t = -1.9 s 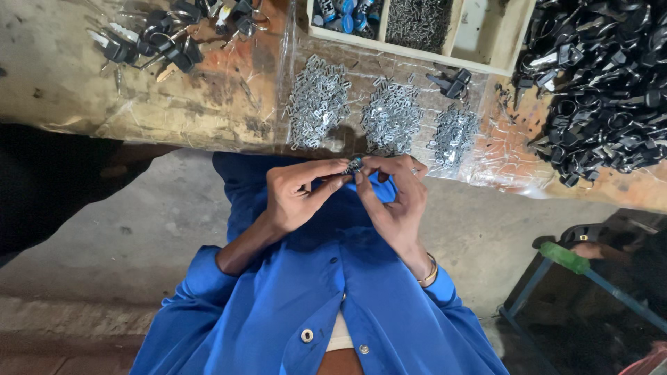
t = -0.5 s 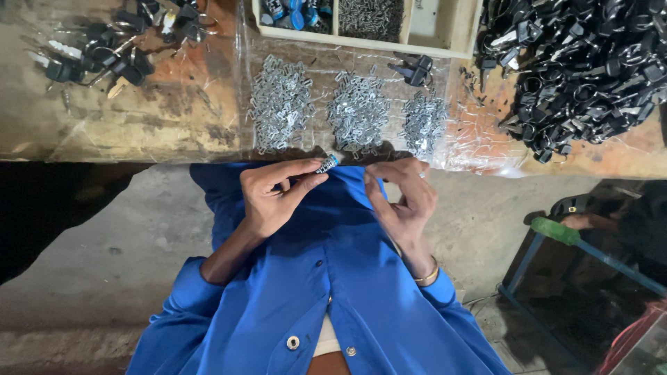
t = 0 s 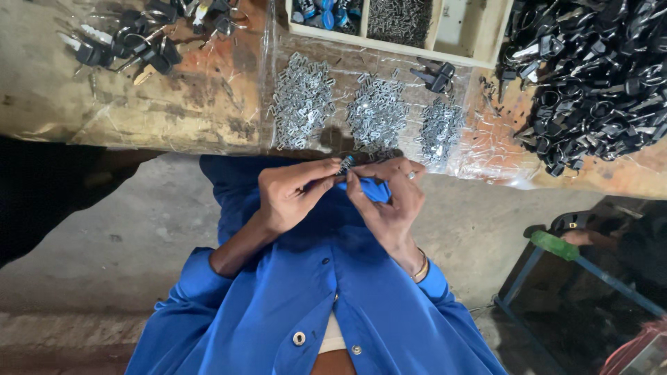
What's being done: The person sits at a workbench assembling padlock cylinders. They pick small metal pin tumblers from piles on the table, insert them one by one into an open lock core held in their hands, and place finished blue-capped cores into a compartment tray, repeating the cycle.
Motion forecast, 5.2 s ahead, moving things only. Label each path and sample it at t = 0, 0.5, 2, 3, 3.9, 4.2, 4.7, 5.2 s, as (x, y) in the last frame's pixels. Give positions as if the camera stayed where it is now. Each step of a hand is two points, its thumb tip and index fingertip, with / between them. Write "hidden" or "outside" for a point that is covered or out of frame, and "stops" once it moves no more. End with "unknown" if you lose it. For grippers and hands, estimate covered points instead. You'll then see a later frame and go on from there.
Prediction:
blue-capped lock core: (346, 165) (342, 173) (353, 173) (341, 167) (342, 179) (343, 184) (337, 173) (320, 168)
black-headed key set: (437, 77) (437, 77) (437, 77) (437, 77) (437, 77) (419, 111) (390, 165) (360, 171)
left hand: (332, 177)/(332, 161) (335, 185)/(330, 171) (338, 186)/(341, 176) (333, 178)/(328, 163) (336, 196)/(347, 189) (344, 191)/(343, 175) (335, 176)/(334, 160) (318, 168)/(314, 157)
right hand: (349, 177)/(362, 172) (397, 174)/(413, 156) (353, 189)/(363, 185) (351, 181)/(353, 176) (347, 201)/(354, 184) (423, 100)/(440, 84) (386, 174)/(395, 156) (345, 177)/(352, 163)

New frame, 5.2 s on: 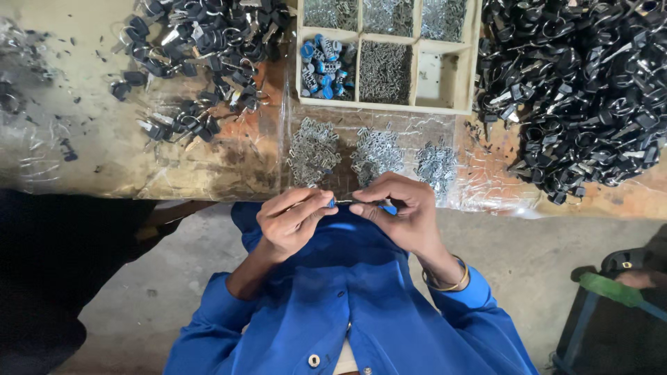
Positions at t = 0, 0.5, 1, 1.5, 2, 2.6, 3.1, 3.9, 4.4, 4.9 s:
blue-capped lock core: (331, 202) (397, 306) hidden hidden hidden hidden hidden hidden hidden hidden
blue-capped lock core: hidden hidden hidden hidden hidden (364, 42) (370, 59) (372, 70) (376, 72) (374, 81)
black-headed key set: hidden hidden hidden (546, 133) (427, 124) hidden hidden hidden hidden hidden
left hand: (331, 203)/(326, 192) (345, 243)/(335, 225) (342, 229)/(339, 204) (338, 133)/(333, 118) (346, 61)/(334, 51) (365, 57)/(370, 14) (364, 74)/(366, 50) (369, 82)/(369, 61) (370, 85)/(370, 67) (373, 89)/(371, 74)
right hand: (355, 209)/(360, 196) (411, 295)/(405, 297) (510, 122)/(532, 88) (536, 126)/(555, 137) (432, 125)/(439, 116) (380, 89)/(382, 71) (389, 67)/(393, 59) (388, 70)/(385, 58) (403, 63)/(409, 37) (385, 76)/(378, 74)

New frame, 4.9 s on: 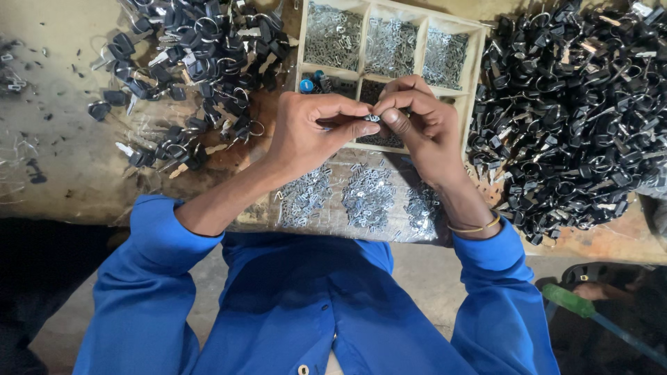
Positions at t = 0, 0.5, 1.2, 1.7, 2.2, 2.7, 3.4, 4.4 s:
right hand: (383, 114)/(376, 111) (383, 122)/(392, 111) (384, 116)/(385, 106) (381, 120)/(387, 110) (387, 120)/(384, 110) (384, 126)/(380, 114) (384, 124)/(384, 114) (392, 115)/(396, 107)

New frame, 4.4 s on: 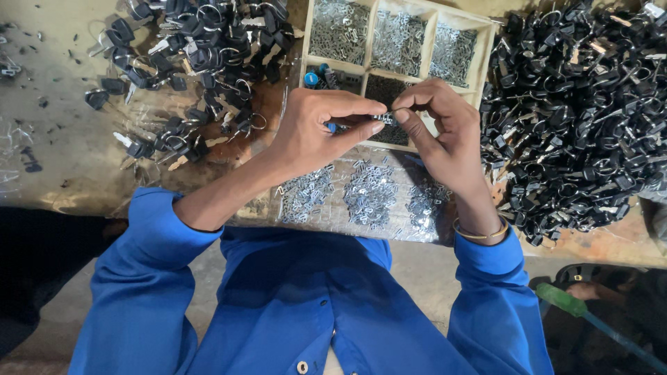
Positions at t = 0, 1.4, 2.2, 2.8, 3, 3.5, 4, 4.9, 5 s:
right hand: (396, 113)/(400, 105) (388, 130)/(389, 117) (392, 127)/(387, 115) (400, 110)/(400, 94) (406, 113)/(405, 110) (396, 116)/(398, 107) (401, 102)/(407, 98) (389, 111)/(391, 99) (389, 111)/(391, 99)

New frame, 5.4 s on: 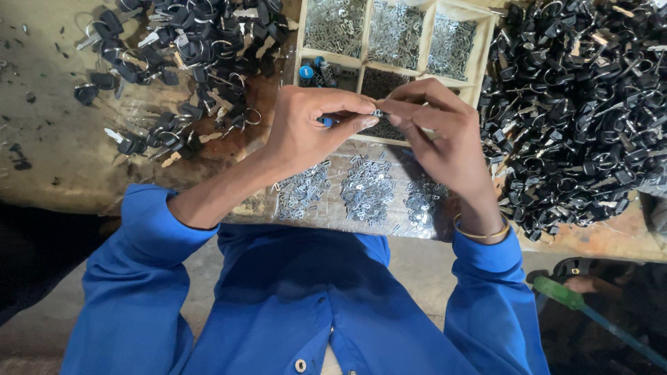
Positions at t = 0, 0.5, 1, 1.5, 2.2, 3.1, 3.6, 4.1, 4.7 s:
right hand: (391, 119)/(382, 104) (400, 92)/(410, 96) (403, 94)/(410, 66) (389, 103)/(422, 51) (388, 113)/(421, 56) (395, 101)/(437, 74) (398, 103)/(435, 88) (395, 107)/(428, 91) (392, 104)/(425, 85)

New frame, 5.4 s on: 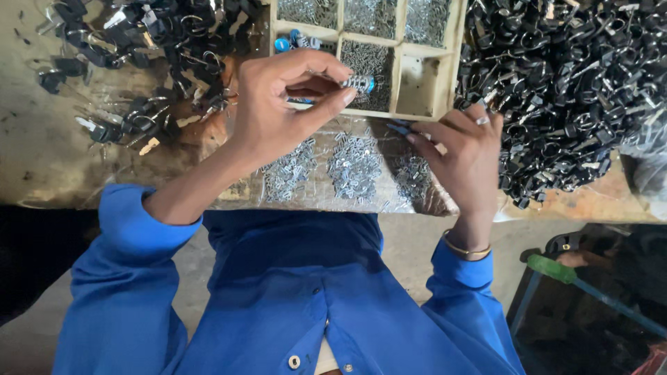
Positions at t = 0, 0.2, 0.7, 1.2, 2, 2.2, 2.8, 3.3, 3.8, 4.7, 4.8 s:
blue-capped lock core: (359, 83) (331, 120) (305, 205) (326, 207) (331, 203) (334, 201) (341, 219) (316, 205) (320, 200) (296, 202) (307, 202)
left hand: (347, 92)/(345, 73) (319, 131)/(316, 101) (298, 216)/(299, 197) (320, 218)/(319, 201) (324, 214)/(323, 199) (321, 216)/(324, 201) (333, 229)/(332, 221) (309, 215)/(305, 203) (317, 212)/(311, 199) (294, 214)/(287, 203) (302, 215)/(296, 202)
right hand: (414, 140)/(420, 133) (402, 167)/(414, 164) (363, 217)/(372, 205) (376, 212)/(377, 208) (343, 211)/(348, 204) (340, 213)/(350, 204) (369, 222)/(375, 211) (380, 217)/(386, 216) (343, 210)/(348, 209) (326, 212)/(320, 204) (335, 209)/(332, 205)

